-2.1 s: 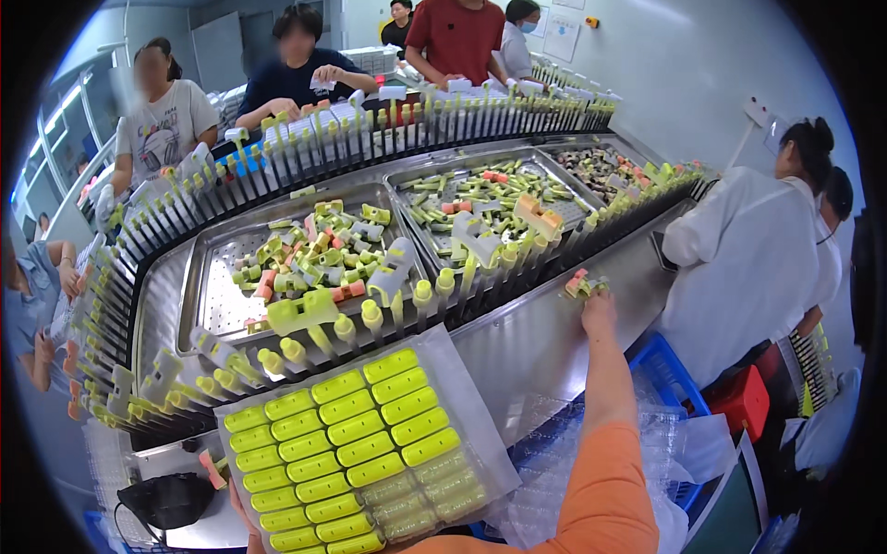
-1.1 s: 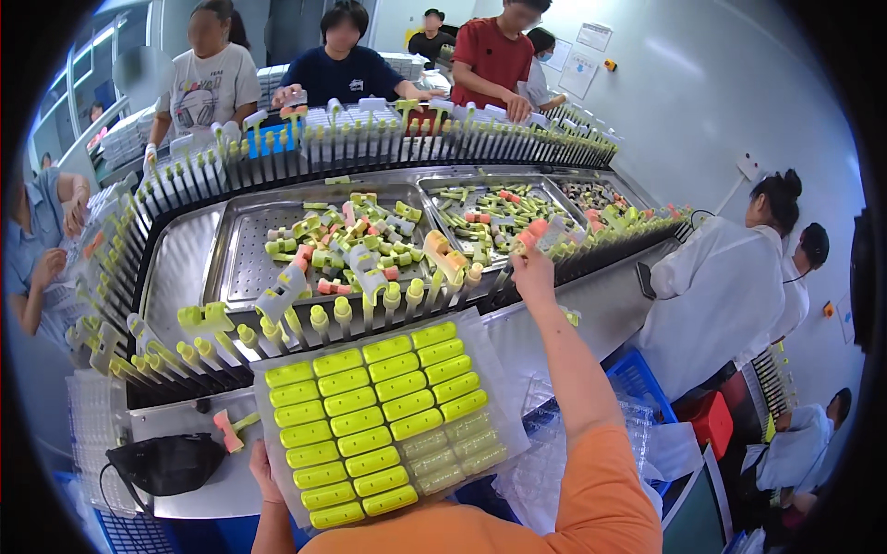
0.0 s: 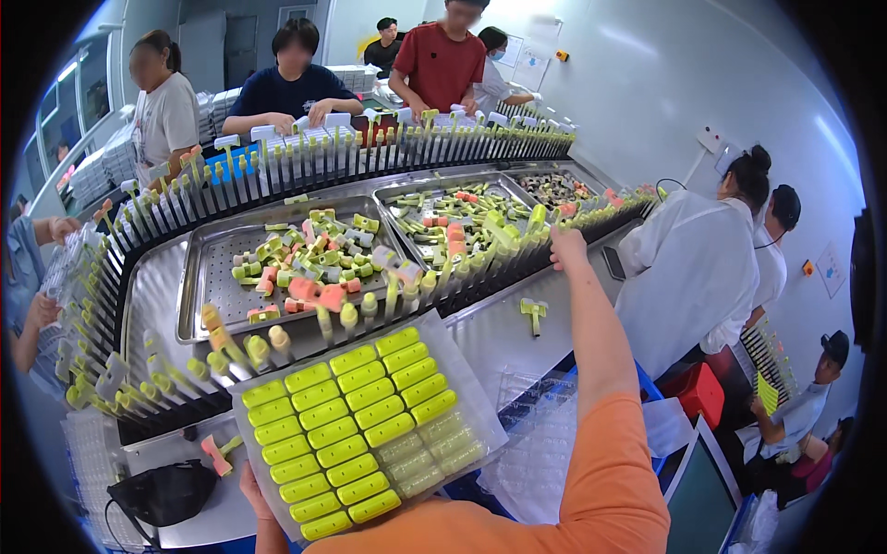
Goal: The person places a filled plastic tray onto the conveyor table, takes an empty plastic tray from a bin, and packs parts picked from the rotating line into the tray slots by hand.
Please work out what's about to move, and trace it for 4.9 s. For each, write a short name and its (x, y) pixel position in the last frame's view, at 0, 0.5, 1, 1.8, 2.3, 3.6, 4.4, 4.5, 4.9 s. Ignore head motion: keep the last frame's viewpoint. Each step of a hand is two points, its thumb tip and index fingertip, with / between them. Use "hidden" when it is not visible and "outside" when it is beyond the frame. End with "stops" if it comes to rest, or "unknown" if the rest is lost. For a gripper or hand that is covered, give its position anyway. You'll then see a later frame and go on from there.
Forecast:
yellow plastic shell: (536, 219) (493, 233) (356, 283) (395, 450) (401, 445) (402, 451) (402, 453) (401, 452) (391, 448)
left hand: (260, 462)/(267, 463) (265, 463)/(269, 467) (278, 468)/(274, 465) (278, 461)/(275, 454) (263, 459)/(270, 455) (260, 453)/(275, 436) (245, 445)/(261, 427) stops
right hand: (552, 226)/(552, 243) (496, 233)/(510, 226) (463, 257)/(457, 234) (390, 489)/(384, 441) (461, 388)/(464, 363) (460, 379)/(438, 394) (455, 382)/(431, 393) (455, 382)/(430, 394) (497, 326)/(487, 334)

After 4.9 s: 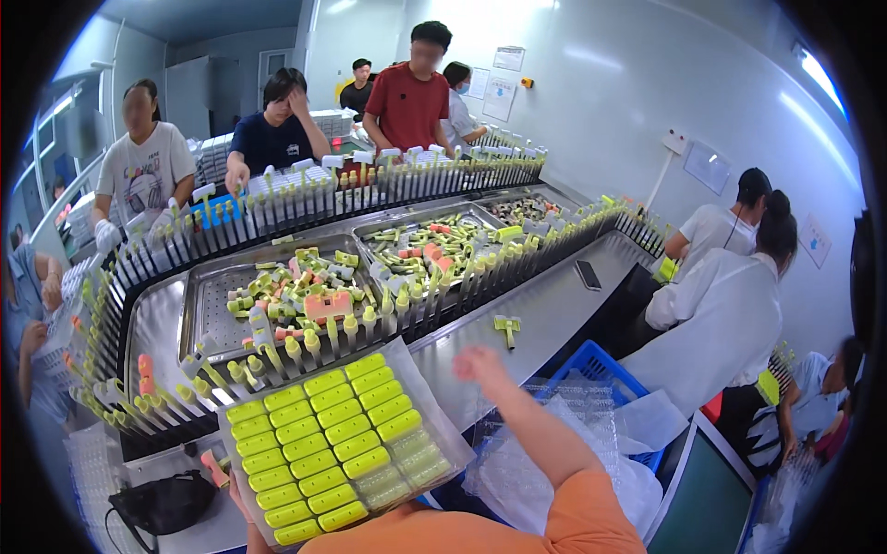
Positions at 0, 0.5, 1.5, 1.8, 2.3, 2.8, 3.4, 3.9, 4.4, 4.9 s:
yellow plastic shell: (366, 463) (374, 462) (382, 460) (383, 460) (378, 457) (374, 453) (363, 449) (371, 460) stops
yellow plastic shell: (507, 233) (471, 247) (366, 326) (403, 441) (403, 441) (409, 439) (401, 442) (407, 442) (405, 441) (398, 440)
yellow plastic shell: hidden hidden hidden hidden (514, 245) (514, 245) (514, 245) (514, 245) (387, 264) (220, 368)
left hand: (236, 467)/(251, 452) (236, 469)/(251, 454) (252, 472)/(258, 463) (248, 468)/(258, 457) (242, 469)/(254, 457) (256, 451)/(273, 441) (319, 436)/(344, 434) (250, 449)/(266, 434) (264, 411)/(283, 394) (236, 469)/(254, 452)
right hand: (464, 347)/(457, 355) (478, 233)/(481, 252) (396, 333)/(385, 311) (431, 456)/(416, 431) (419, 453)/(425, 415) (408, 459)/(417, 424) (397, 454)/(409, 420) (476, 313)/(488, 307) (406, 281)/(411, 268) (358, 365)/(340, 347)

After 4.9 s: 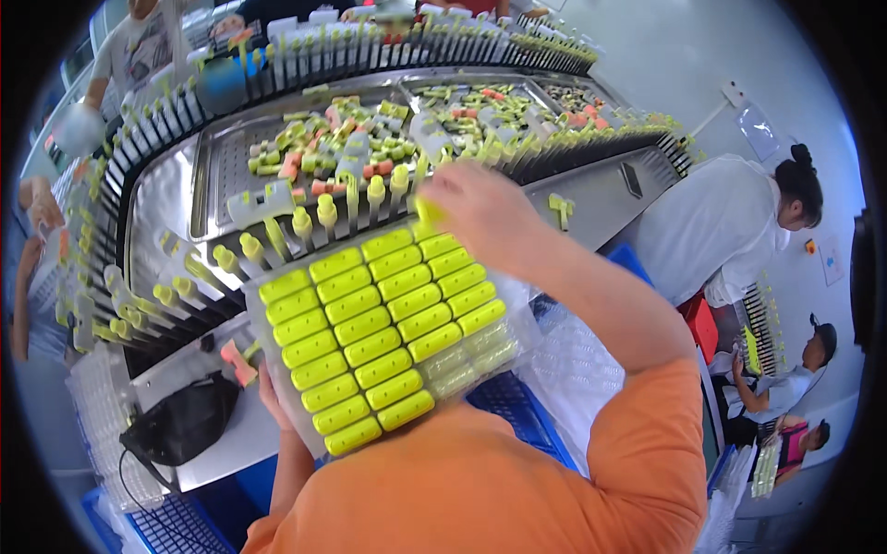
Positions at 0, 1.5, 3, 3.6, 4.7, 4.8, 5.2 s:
plastic tray stack filled with yellow parts: (391, 330) (436, 336) (422, 334) (430, 333) (444, 344) (446, 347) (440, 342)
yellow plastic shell: (435, 342) (422, 334) (411, 332) (402, 330) (403, 329) (405, 331) (419, 343)
yellow plastic shell: (481, 317) (469, 312) (460, 311) (452, 309) (454, 315) (458, 317) (470, 334)
yellow plastic shell: (430, 212) (490, 381) (470, 375) (461, 372) (472, 391) stops
left hand: (273, 357)/(294, 333) (260, 328)/(292, 302) (283, 330)/(291, 318) (273, 359)/(270, 345) (316, 334)/(331, 322) (312, 336)/(329, 323) (281, 349)/(306, 328)
right hand: (454, 226)/(440, 202) (510, 283)/(491, 283) (482, 286)/(450, 300) (488, 289)/(458, 302) (484, 295)/(456, 300) (487, 296)/(457, 302) (492, 312)/(458, 323)

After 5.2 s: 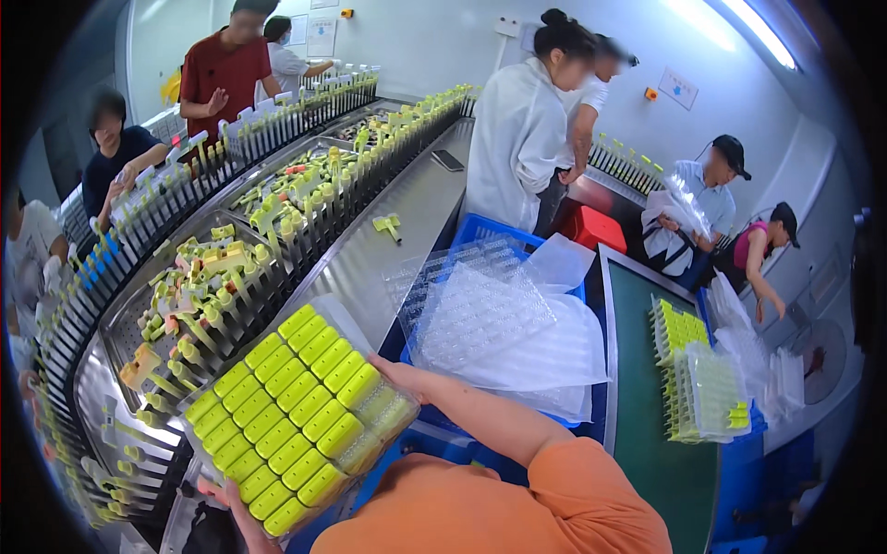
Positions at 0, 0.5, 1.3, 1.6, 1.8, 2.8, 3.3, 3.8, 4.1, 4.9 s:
plastic tray stack filled with yellow parts: (291, 415) (293, 413) (621, 545) outside outside outside outside outside outside hidden
yellow plastic shell: (323, 420) (326, 426) outside outside outside hidden hidden hidden hidden hidden
yellow plastic shell: (358, 386) (371, 399) outside outside outside hidden hidden hidden hidden hidden
yellow plastic shell: (340, 435) (338, 445) outside outside outside hidden hidden hidden hidden hidden
clear plastic slotted tray: (468, 302) (468, 302) (468, 302) (468, 302) (468, 302) (468, 302) (475, 312) (522, 338) (526, 344) (533, 347)
white foam sheet: (513, 325) (513, 325) (513, 325) (513, 325) (513, 325) (513, 325) (513, 325) (522, 355) (523, 355) (526, 345)
left hand: (227, 486)/(238, 461) (224, 458)/(238, 448) (573, 520)/(583, 494) outside/(607, 547) outside/(608, 544) (410, 372)/(377, 350) (422, 346)/(406, 331) (437, 334)/(441, 317) (451, 328)/(452, 317) (418, 325)/(411, 314)
right hand: (365, 356)/(350, 383) (394, 366)/(373, 379) outside outside outside outside (537, 503)/(535, 495) (617, 376)/(611, 376) (610, 379)/(622, 379) (615, 350)/(609, 343)

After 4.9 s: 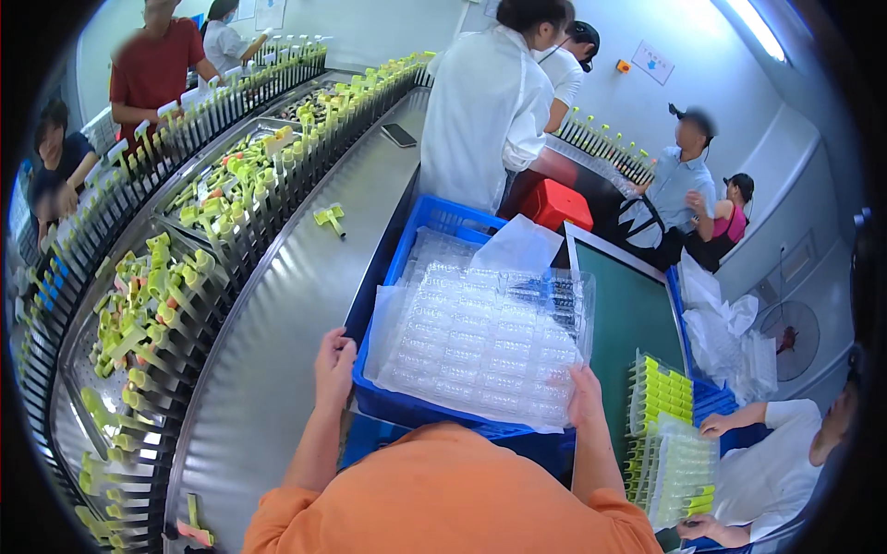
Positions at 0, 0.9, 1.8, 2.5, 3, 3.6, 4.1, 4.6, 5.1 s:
clear plastic slotted tray: (485, 346) (404, 341) (269, 414) (269, 429) (275, 445) (272, 430) stops
white foam sheet: (474, 353) (395, 330) (240, 391) (258, 417) (261, 434) (271, 424) (268, 420) (267, 429) (267, 420)
yellow plastic shell: hidden hidden hidden hidden hidden hidden hidden (271, 133) (251, 151)
left hand: (351, 344)/(345, 329) (276, 372)/(324, 359) (210, 511)/(211, 480) (215, 505)/(219, 478) (244, 522)/(222, 497) (265, 517)/(228, 498) (257, 507)/(213, 488) (234, 503)/(204, 495) (201, 450)/(170, 428)
right hand: (571, 369)/(566, 357) (540, 336)/(527, 315) (360, 343)/(349, 332) (337, 351)/(322, 349) (335, 384)/(326, 364) (314, 367)/(308, 341) (311, 370)/(303, 353) (315, 374)/(306, 346) (268, 161)/(287, 145)

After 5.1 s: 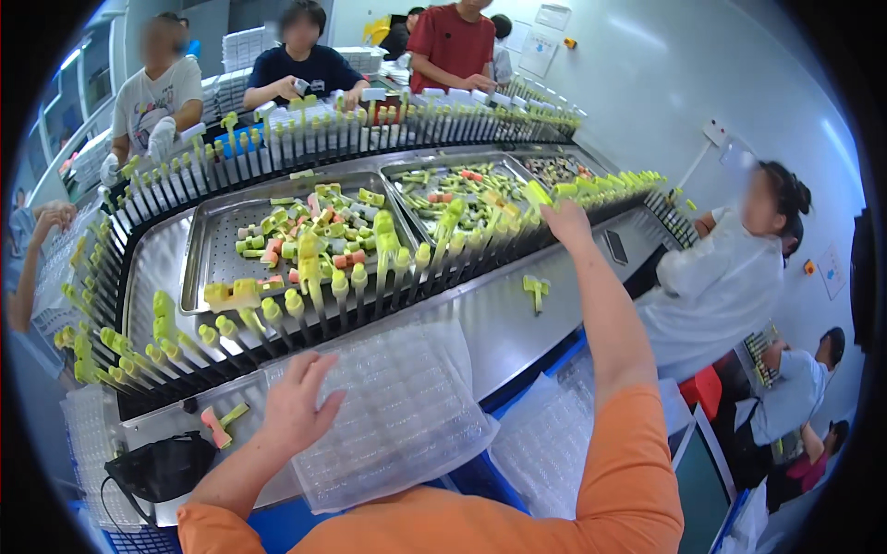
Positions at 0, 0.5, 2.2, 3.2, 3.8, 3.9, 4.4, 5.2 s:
yellow plastic shell: (538, 195) (492, 204) (409, 334) (409, 334) (409, 334) (409, 334) hidden hidden
yellow plastic shell: hidden hidden (376, 345) (360, 352) (360, 352) (360, 352) (360, 352) hidden
yellow plastic shell: hidden hidden (392, 242) (347, 398) (367, 427) stops
yellow plastic shell: hidden hidden (501, 206) (321, 261) (236, 302) (220, 315) (254, 420) (227, 444)
yellow plastic shell: hidden hidden (528, 201) (528, 201) (315, 269) (289, 284) (211, 311) (130, 381)
left hand: (333, 391)/(323, 353) (419, 236)/(425, 202) (372, 361)/(374, 344) (274, 273)/(293, 236) (214, 310)/(222, 289) (210, 320)/(215, 301) (250, 430)/(247, 407) (95, 342)/(88, 313)
right hand: (541, 211)/(559, 208) (498, 218)/(500, 207) (411, 258)/(402, 234) (359, 404)/(345, 386) (283, 280)/(296, 274) (257, 281)/(268, 270) (213, 319)/(203, 314) (140, 381)/(119, 368)

